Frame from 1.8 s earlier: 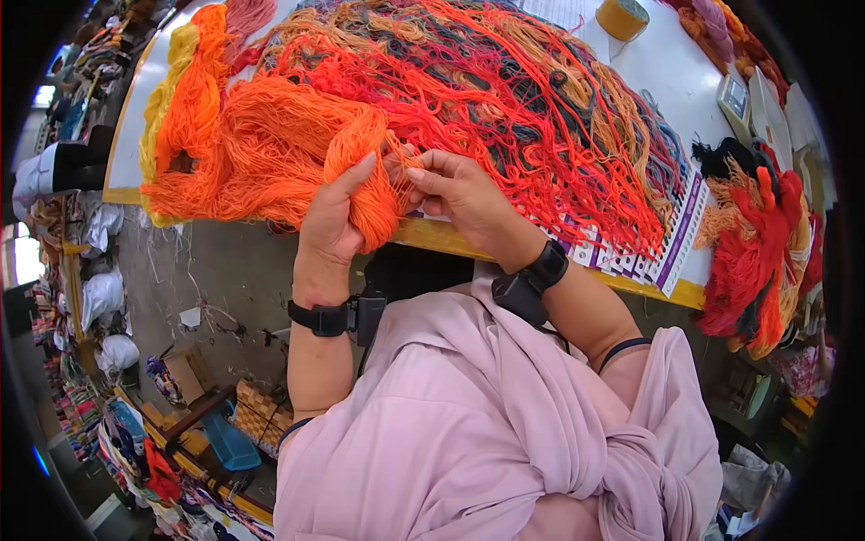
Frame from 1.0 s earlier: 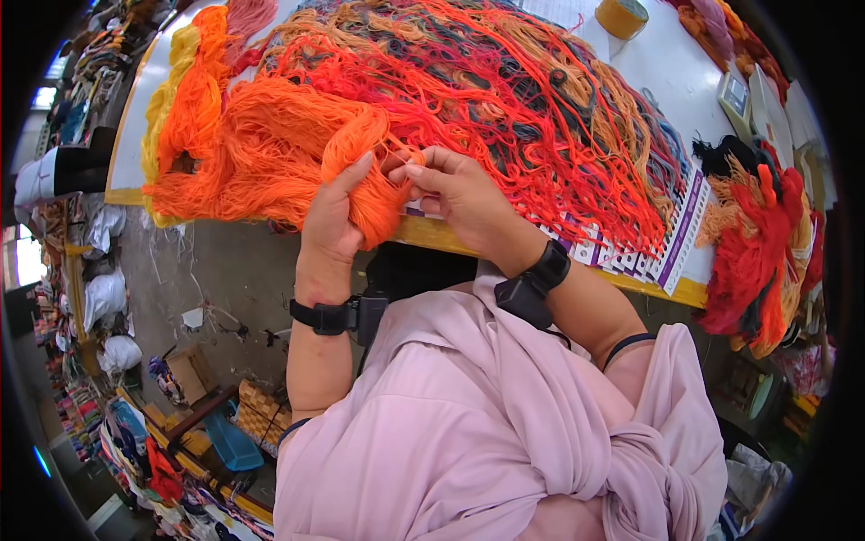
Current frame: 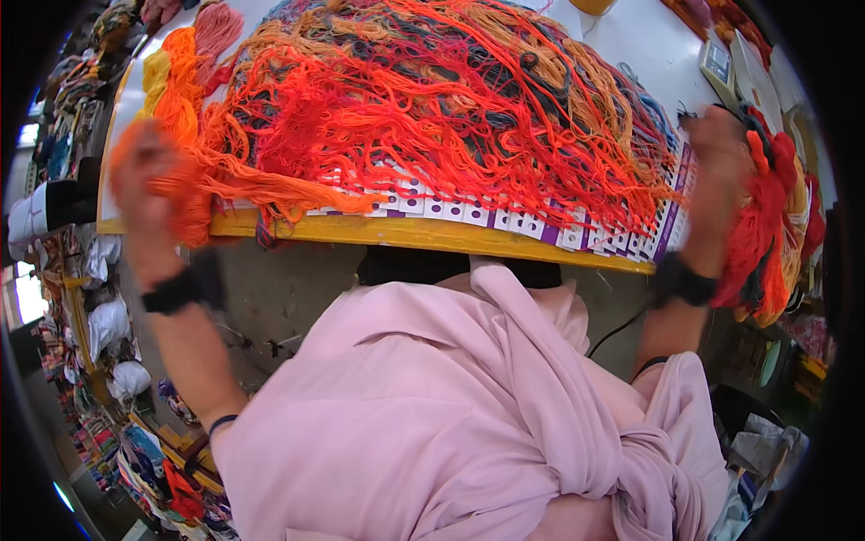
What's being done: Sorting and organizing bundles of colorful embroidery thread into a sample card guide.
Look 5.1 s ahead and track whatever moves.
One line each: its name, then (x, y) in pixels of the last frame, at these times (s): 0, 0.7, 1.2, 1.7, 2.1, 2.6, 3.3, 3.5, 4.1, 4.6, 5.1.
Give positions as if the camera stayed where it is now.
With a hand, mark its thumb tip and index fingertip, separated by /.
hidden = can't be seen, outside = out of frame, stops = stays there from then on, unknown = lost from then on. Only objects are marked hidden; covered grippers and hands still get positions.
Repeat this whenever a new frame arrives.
large orange thread bundle: (189, 176) (277, 166) (276, 163) (279, 162) (272, 163) (231, 145) (282, 153) (284, 153) (284, 152) (247, 129) (280, 162)
thin bunch of orange strands: hidden (575, 176) (572, 179) (576, 181) (539, 188) (342, 173) hidden hidden hidden hidden hidden
left hand: (146, 132)/(150, 129) (407, 203)/(404, 193) (391, 195)/(386, 187) (399, 207)/(402, 205) (351, 167)/(355, 154) (241, 91)/(252, 87) (395, 199)/(375, 197) (397, 200)/(381, 197) (393, 204)/(368, 201) (208, 79)/(218, 73) (370, 133)/(406, 130)
right hand: (698, 128)/(693, 115) (422, 195)/(427, 193) (427, 196)/(437, 190) (428, 204)/(432, 207) (434, 213)/(443, 211) (439, 184)/(440, 191) (422, 210)/(424, 193) (418, 208)/(422, 194) (416, 210)/(427, 201) (422, 194)/(424, 182) (415, 164)/(416, 169)

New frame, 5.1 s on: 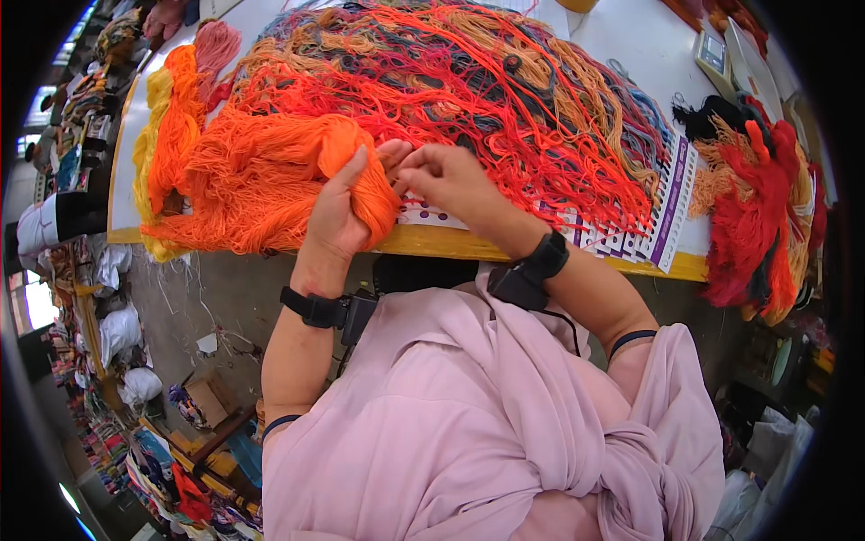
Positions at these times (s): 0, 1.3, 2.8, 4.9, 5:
large orange thread bundle: (277, 176) (279, 168) hidden (277, 160) (274, 151)
left hand: (359, 145)/(395, 140) (353, 147)/(384, 153) (449, 138)/(460, 134) (371, 150)/(389, 153) (370, 139)/(389, 141)
right hand: (404, 173)/(406, 177) (414, 99)/(410, 89) unknown

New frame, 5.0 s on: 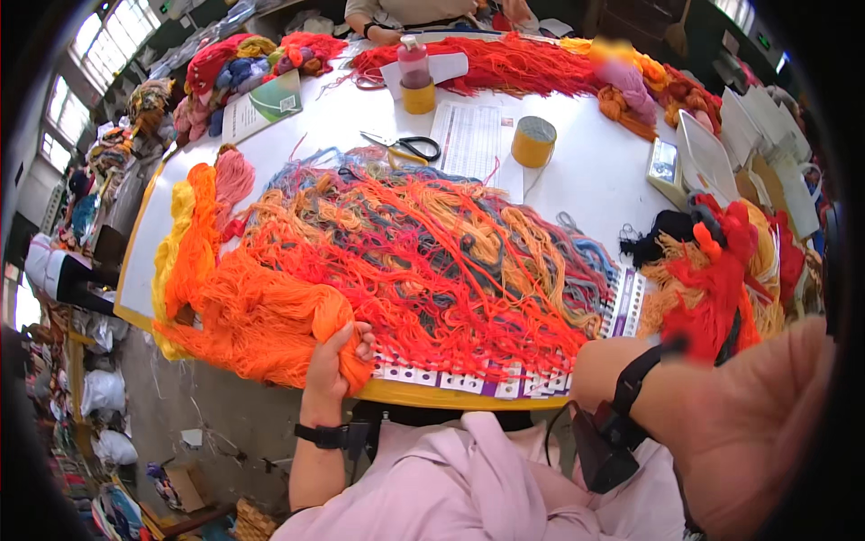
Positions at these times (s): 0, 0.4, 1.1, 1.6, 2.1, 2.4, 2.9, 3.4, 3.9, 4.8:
large orange thread bundle: (273, 322) (233, 322) (259, 335) (261, 334) (266, 337) (271, 337) (269, 337) (271, 338) (270, 337) (204, 333)
left hand: (348, 321)/(363, 323) (347, 366)/(361, 364) (334, 339)/(357, 331) (335, 338)/(360, 325) (332, 335)/(359, 326) (352, 353)/(350, 327) (353, 354)/(356, 333) (328, 340)/(355, 329) (347, 352)/(349, 333) (176, 290)/(179, 285)

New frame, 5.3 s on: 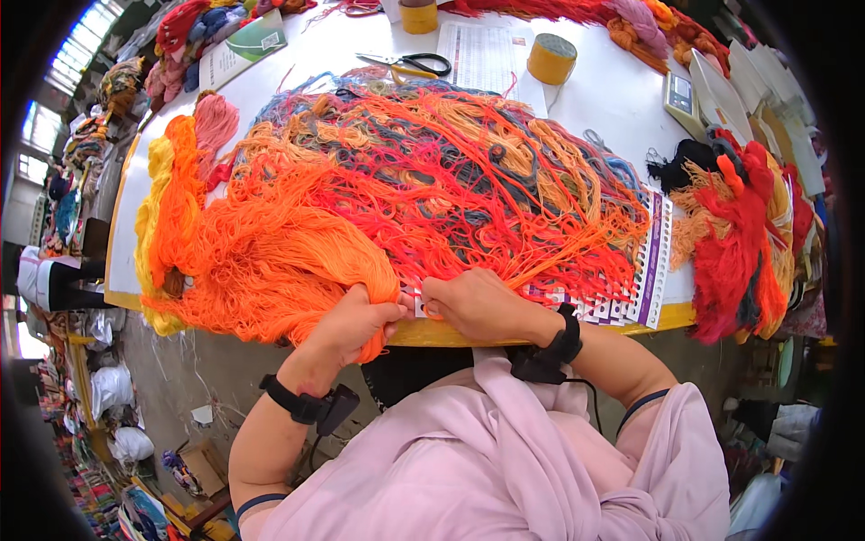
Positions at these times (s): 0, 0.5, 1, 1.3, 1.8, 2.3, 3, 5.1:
thin bunch of orange strands: (561, 253) (562, 256) (563, 254) (560, 258) (561, 258) (540, 264) hidden hidden
left hand: (406, 306)/(410, 305) (424, 308)/(426, 300) (398, 312)/(395, 306) (386, 296)/(399, 291) (408, 319)/(413, 311) (360, 283)/(363, 271) (364, 263)/(395, 254) (359, 277)/(369, 256)
right hand: (435, 309)/(440, 303) (431, 313)/(439, 300) (431, 306)/(441, 293) (434, 313)/(446, 305) (432, 306)/(440, 314) (439, 316)/(434, 301) (435, 290)/(434, 283) (391, 285)/(393, 286)

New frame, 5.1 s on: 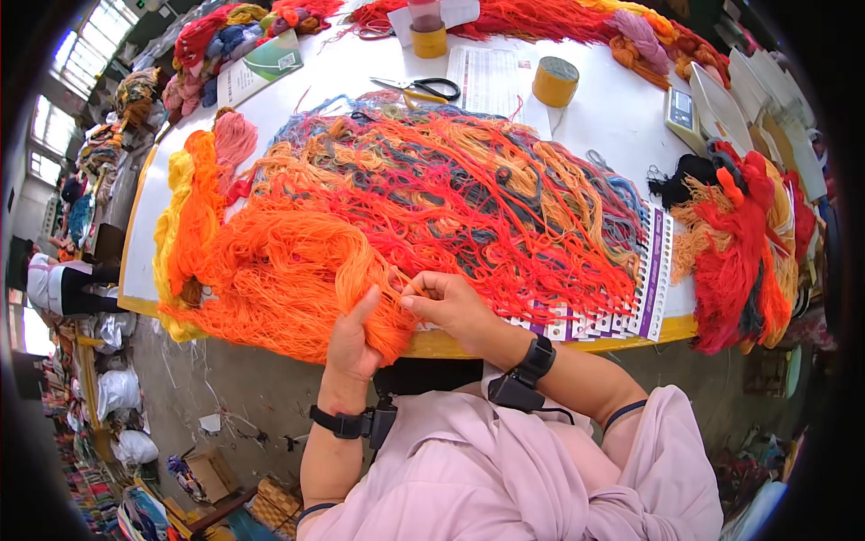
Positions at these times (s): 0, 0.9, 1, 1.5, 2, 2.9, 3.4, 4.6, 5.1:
large orange thread bundle: (297, 277) (299, 279) (300, 278) (298, 278) (260, 283) (317, 281) (323, 282) (323, 277) (287, 271)
thin bunch of orange strands: hidden hidden hidden hidden (456, 258) (565, 254) (562, 256) (562, 275) (373, 301)
left hand: (373, 291)/(383, 273) (393, 308)/(385, 280) (395, 308)/(387, 278) (393, 310)/(389, 281) (177, 267)/(184, 248) (433, 321)/(441, 319) (452, 319)/(450, 313) (426, 312)/(425, 310) (259, 246)/(264, 238)
right hand: (404, 300)/(405, 300) (419, 290)/(418, 290) (410, 289)/(409, 290) (408, 284)/(408, 290) (584, 231)/(572, 235) (462, 317)/(465, 316) (460, 318)/(468, 313) (465, 317)/(469, 321) (467, 326)/(465, 321)

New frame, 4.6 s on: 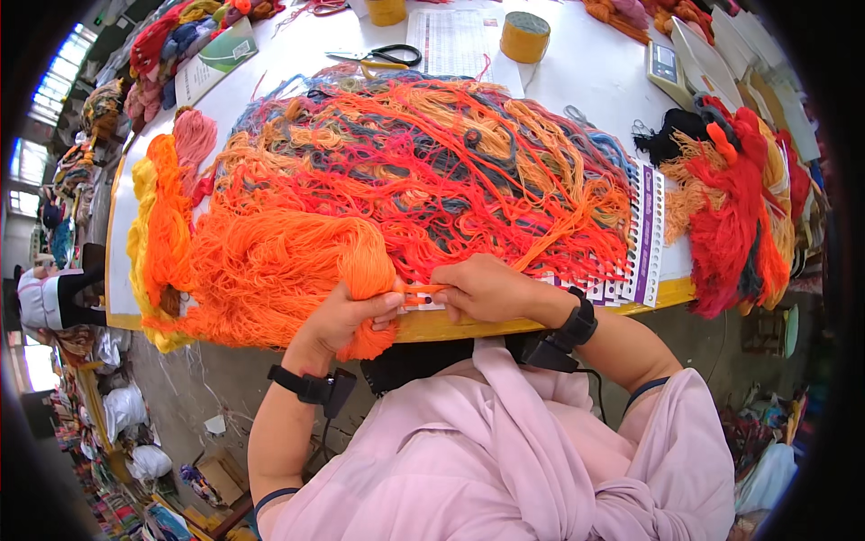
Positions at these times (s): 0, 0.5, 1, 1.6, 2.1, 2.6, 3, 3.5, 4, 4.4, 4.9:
large orange thread bundle: (286, 270) (256, 266) (227, 227) (106, 322) (141, 292) (236, 229) (288, 251) stops
thin bunch of orange strands: (547, 241) (350, 286) (362, 273) (339, 281) (339, 281) hidden hidden hidden hidden hidden hidden
left hand: (400, 295)/(399, 292) (223, 245)/(229, 236) (208, 181)/(239, 174) unknown
right hand: (444, 295)/(449, 299) (447, 304)/(445, 299) (469, 237)/(455, 241) (438, 273)/(443, 277) (439, 269)/(444, 274) (448, 263)/(450, 265) (403, 270)/(405, 276) (421, 268)/(418, 274) (421, 275)/(417, 278) (428, 270)/(426, 278) (433, 268)/(429, 278)

